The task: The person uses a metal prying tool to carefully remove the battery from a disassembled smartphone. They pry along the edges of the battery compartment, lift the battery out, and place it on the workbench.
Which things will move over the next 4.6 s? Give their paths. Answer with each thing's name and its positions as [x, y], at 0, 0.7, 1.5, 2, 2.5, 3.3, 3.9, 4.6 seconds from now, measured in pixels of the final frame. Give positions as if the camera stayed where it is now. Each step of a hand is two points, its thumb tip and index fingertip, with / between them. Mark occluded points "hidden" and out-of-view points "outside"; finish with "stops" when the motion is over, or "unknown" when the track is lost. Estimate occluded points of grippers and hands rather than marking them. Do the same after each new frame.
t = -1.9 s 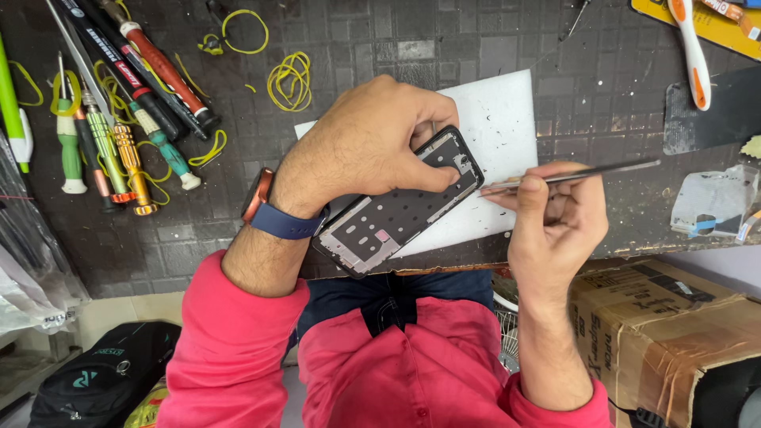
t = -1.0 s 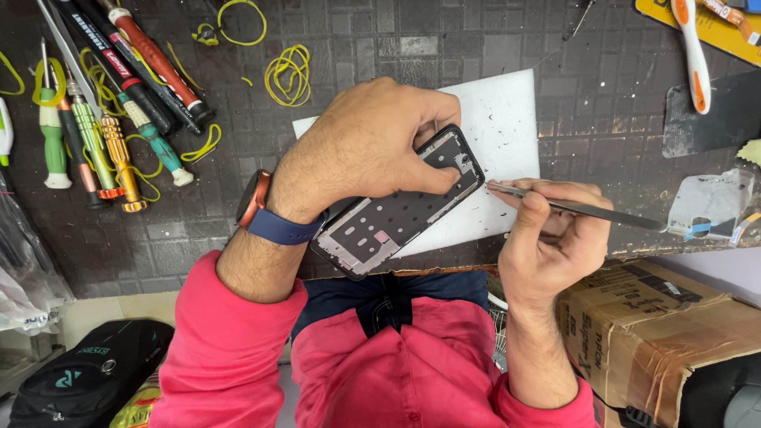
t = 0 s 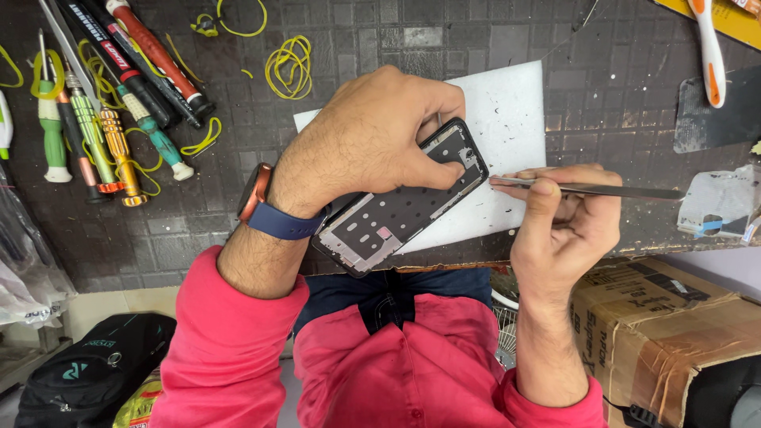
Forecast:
black smartphone frame: [403, 197] [414, 210] [415, 207] [416, 206] [417, 207] [414, 206] [414, 207] [410, 181]
metal tweezers: [585, 188] [587, 240] [496, 239] [499, 241] [501, 243] [477, 225] [478, 235] [547, 241]
left hand: [456, 172]/[437, 136] [453, 165]/[431, 141] [420, 155]/[394, 122] [423, 155]/[395, 119] [424, 157]/[396, 120] [427, 161]/[394, 122] [426, 157]/[390, 121] [424, 132]/[391, 85]
right hand: [543, 174]/[547, 179] [547, 212]/[569, 206] [461, 206]/[491, 214] [462, 208]/[494, 218] [464, 208]/[495, 218] [453, 188]/[469, 198] [455, 199]/[469, 209] [518, 222]/[538, 227]

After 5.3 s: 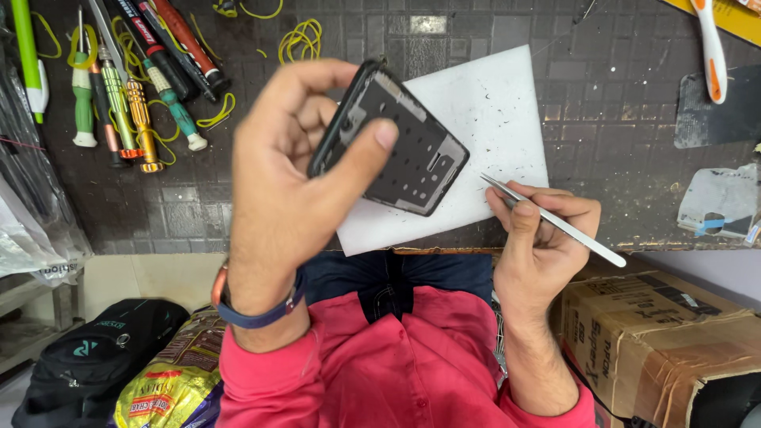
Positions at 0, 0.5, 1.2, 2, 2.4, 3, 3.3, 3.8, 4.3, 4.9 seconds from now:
black smartphone frame: [392, 143] [394, 193] [376, 210] stops
metal tweezers: [553, 220] [549, 220] [493, 273] [512, 281] [514, 280] [505, 282] [507, 282] [506, 280] [488, 281] [508, 278]
left hand: [387, 126]/[362, 77] [444, 247]/[424, 153] [432, 233]/[375, 171] [431, 228]/[375, 170] stops
right hand: [524, 200]/[542, 203] [521, 200]/[539, 201] [468, 251]/[501, 260] [480, 259]/[505, 254] [482, 258]/[509, 253] [477, 252]/[505, 263] [477, 254]/[511, 263] [477, 251]/[511, 262] [460, 245]/[489, 258] [472, 232]/[498, 244]

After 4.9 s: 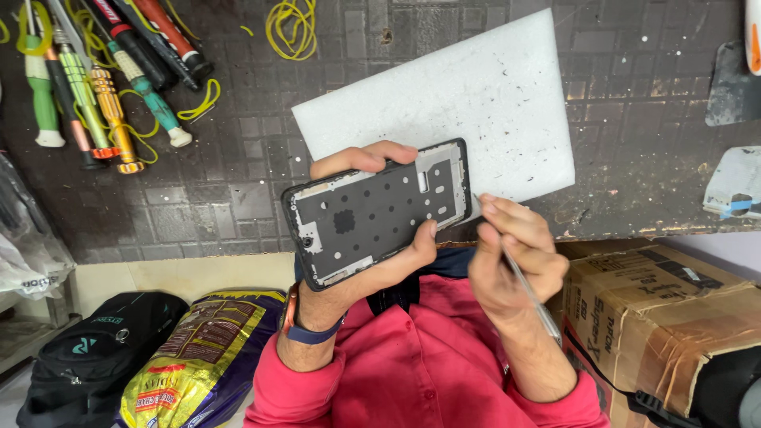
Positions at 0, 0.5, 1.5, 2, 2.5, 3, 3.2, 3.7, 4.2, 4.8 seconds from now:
metal tweezers: [521, 276] [532, 277] [513, 276] [520, 274] [516, 279] [518, 272] [602, 283] [494, 210] [464, 167] [563, 161]
right hand: [480, 226]/[510, 239] [494, 235]/[525, 251] [483, 223]/[506, 244] [483, 214]/[508, 239] [481, 221]/[508, 247] [480, 209]/[506, 235] [545, 249]/[551, 238] [476, 201]/[480, 190] [476, 193]/[488, 191] [549, 171]/[529, 198]

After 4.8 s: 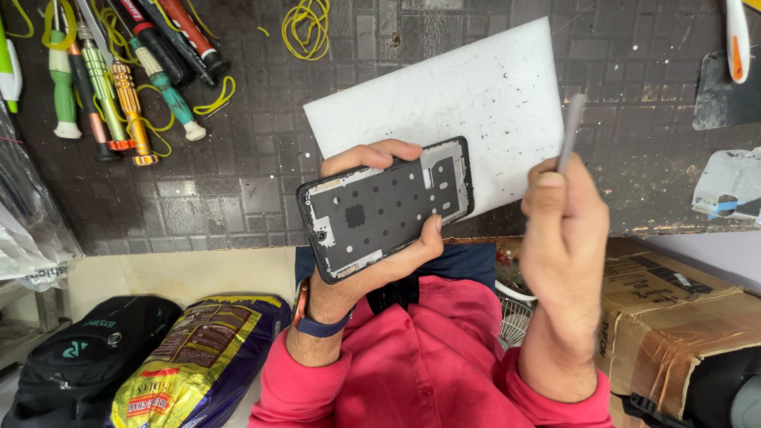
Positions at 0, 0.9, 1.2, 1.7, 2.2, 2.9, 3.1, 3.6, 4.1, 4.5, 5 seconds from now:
black smartphone frame: [386, 208] [385, 211] [386, 210] [388, 211] [389, 211] [390, 209] [390, 209] [384, 208] [384, 190] [413, 170] [416, 170]
metal tweezers: [562, 159] [484, 154] [549, 148] [580, 217] [567, 214] [559, 200] [556, 199] [545, 191] [595, 126] [617, 153] [629, 168]
left hand: [436, 219]/[384, 164] [439, 221]/[384, 161] [437, 221]/[385, 162] [439, 220]/[386, 163] [441, 220]/[386, 166] [443, 219]/[388, 165] [442, 219]/[388, 162] [443, 221]/[385, 158] [449, 207]/[349, 142] [475, 209]/[374, 130] [409, 210]/[324, 133]
right hand: [550, 168]/[531, 195] [483, 182]/[493, 177] [545, 166]/[525, 180] [520, 198]/[534, 194] [510, 202]/[525, 195] [504, 184]/[512, 183] [502, 186]/[509, 189] [515, 180]/[528, 176] [541, 129]/[546, 122] [577, 147]/[579, 139] [588, 161]/[594, 152]

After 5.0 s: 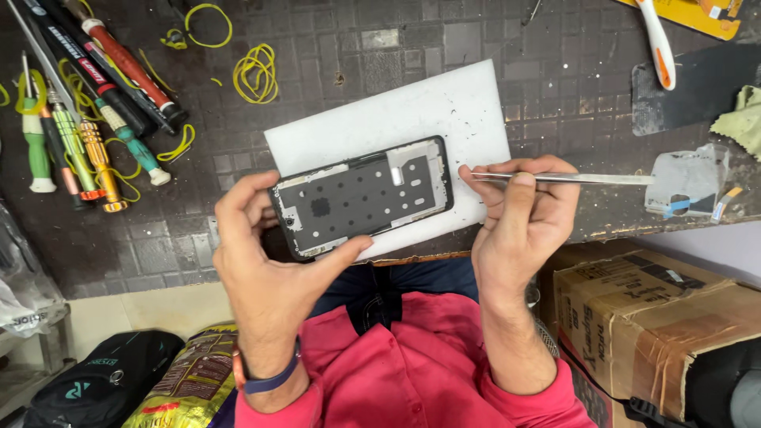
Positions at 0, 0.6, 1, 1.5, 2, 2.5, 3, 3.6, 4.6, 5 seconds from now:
metal tweezers: [561, 177] [516, 237] [511, 252] [512, 251] [502, 258] [474, 261] [487, 268] [481, 264] [522, 257] [525, 252]
left hand: [362, 235]/[269, 175] [368, 227]/[315, 163] [425, 196]/[438, 138] [424, 202]/[428, 156] [426, 203]/[430, 156] [424, 203]/[431, 155] [427, 202]/[433, 151] [426, 203]/[435, 153] [442, 198]/[434, 180] [434, 181]/[423, 184]
right hand: [525, 174]/[528, 165] [474, 208]/[492, 196] [474, 221]/[503, 225] [477, 219]/[505, 223] [467, 221]/[497, 228] [451, 217]/[470, 229] [459, 223]/[485, 237] [456, 215]/[480, 233] [487, 217]/[512, 228] [490, 215]/[513, 228]

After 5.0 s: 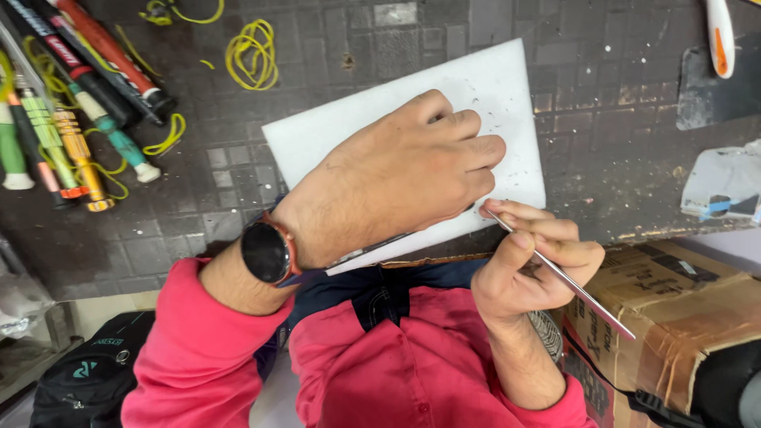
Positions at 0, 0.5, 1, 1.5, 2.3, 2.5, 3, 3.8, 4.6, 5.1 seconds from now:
black smartphone frame: [388, 212] [394, 208] [391, 211] [391, 211] [391, 211] [391, 211] [369, 220] [379, 223] [209, 265] [188, 339]
metal tweezers: [559, 272] [563, 272] [552, 274] [552, 272] [559, 274] [567, 260] [565, 210] [557, 205] [403, 203] [505, 173]
white foam pad: [409, 156] [409, 156] [409, 156] [409, 156] [409, 156] [409, 156] [409, 156] [409, 156] [409, 156] [488, 162]
flat phone battery: hidden hidden hidden hidden hidden hidden hidden [346, 288] [346, 288] [462, 225]
left hand: [459, 188]/[446, 191] [459, 183]/[457, 177] [481, 157]/[464, 147] [459, 179]/[457, 171] [471, 139]/[467, 111] [402, 129]/[376, 92] [360, 284]/[287, 217] [423, 281]/[326, 189] [176, 347]/[135, 211] outside/[120, 255]
right hand: [522, 229]/[545, 242] [526, 228]/[550, 239] [511, 228]/[539, 235] [510, 226]/[539, 234] [515, 242]/[545, 228] [519, 233]/[538, 213] [509, 198]/[522, 188] [504, 194]/[518, 184] [415, 255]/[420, 160] [490, 217]/[534, 160]

